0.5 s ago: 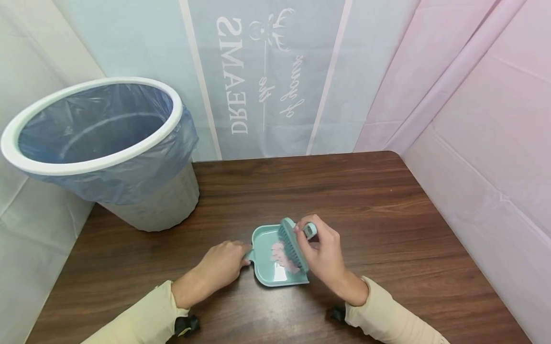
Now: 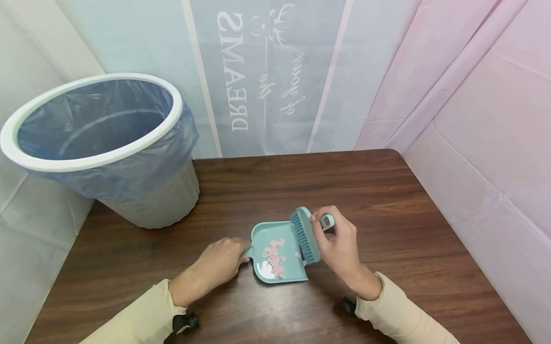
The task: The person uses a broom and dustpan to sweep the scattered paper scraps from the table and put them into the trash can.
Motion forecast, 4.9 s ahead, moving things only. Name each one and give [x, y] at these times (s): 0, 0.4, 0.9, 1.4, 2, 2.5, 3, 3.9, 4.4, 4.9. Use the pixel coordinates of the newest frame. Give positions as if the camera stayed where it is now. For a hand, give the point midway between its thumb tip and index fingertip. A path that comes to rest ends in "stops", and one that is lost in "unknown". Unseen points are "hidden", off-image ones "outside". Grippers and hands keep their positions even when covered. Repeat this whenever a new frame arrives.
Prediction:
teal dustpan: [276, 252] [274, 252] [269, 250] [269, 249] [262, 248] [262, 249] [261, 248] stops
teal hand brush: [308, 233] [314, 236] [297, 237] [306, 231] [302, 236] [296, 232] [295, 240] [311, 249] [311, 253] [314, 233]
pile of pink paper scraps: [274, 257] [272, 256] [267, 255] [267, 254] [260, 253] stops
left hand: [252, 255] [249, 254] [244, 252] [244, 252] [237, 248] [236, 249] [234, 249] stops
right hand: [320, 221] [319, 223] [307, 221] [317, 217] [308, 220] [311, 216] [306, 221] [314, 229] [307, 235] [322, 215]

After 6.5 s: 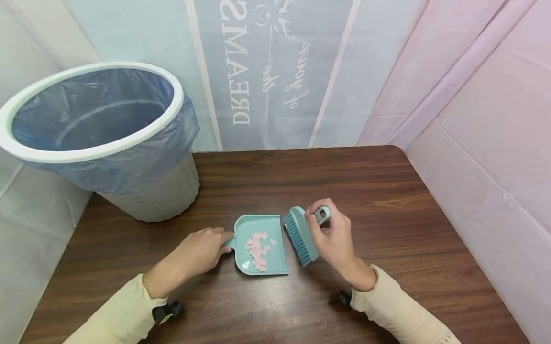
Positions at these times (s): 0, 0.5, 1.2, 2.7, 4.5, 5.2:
teal dustpan: [260, 245] [259, 245] [258, 245] [240, 204] hidden [79, 89]
teal hand brush: [304, 233] [333, 233] [357, 234] stops
pile of pink paper scraps: [258, 250] [258, 250] [258, 250] [241, 212] hidden [89, 116]
left hand: [233, 246] [234, 247] [231, 248] [202, 213] unknown
right hand: [316, 214] [349, 210] [378, 210] stops

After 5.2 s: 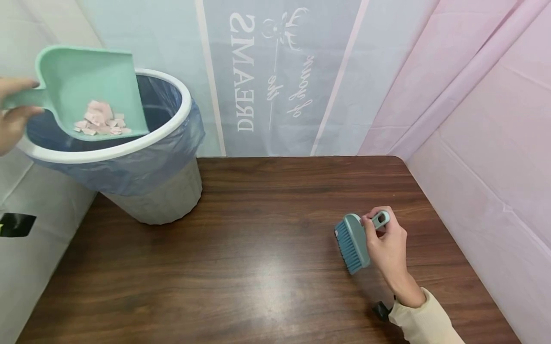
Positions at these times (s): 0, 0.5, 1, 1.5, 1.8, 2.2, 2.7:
teal dustpan: [93, 94] [93, 90] [88, 80] [83, 71] [95, 76] [108, 78] hidden

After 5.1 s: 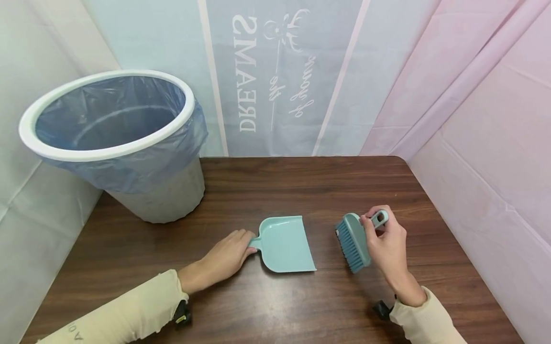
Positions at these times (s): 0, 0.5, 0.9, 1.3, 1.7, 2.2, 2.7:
teal dustpan: [285, 245] [288, 242] [295, 243] [297, 240] [299, 238] [299, 237] hidden
teal hand brush: [356, 240] [352, 238] [322, 242] [311, 246] [309, 246] [309, 244] hidden
left hand: [259, 247] [263, 245] [271, 244] [275, 244] [278, 242] [280, 242] unknown
right hand: [373, 217] [363, 221] [326, 252] [301, 273] [294, 284] [294, 280] unknown

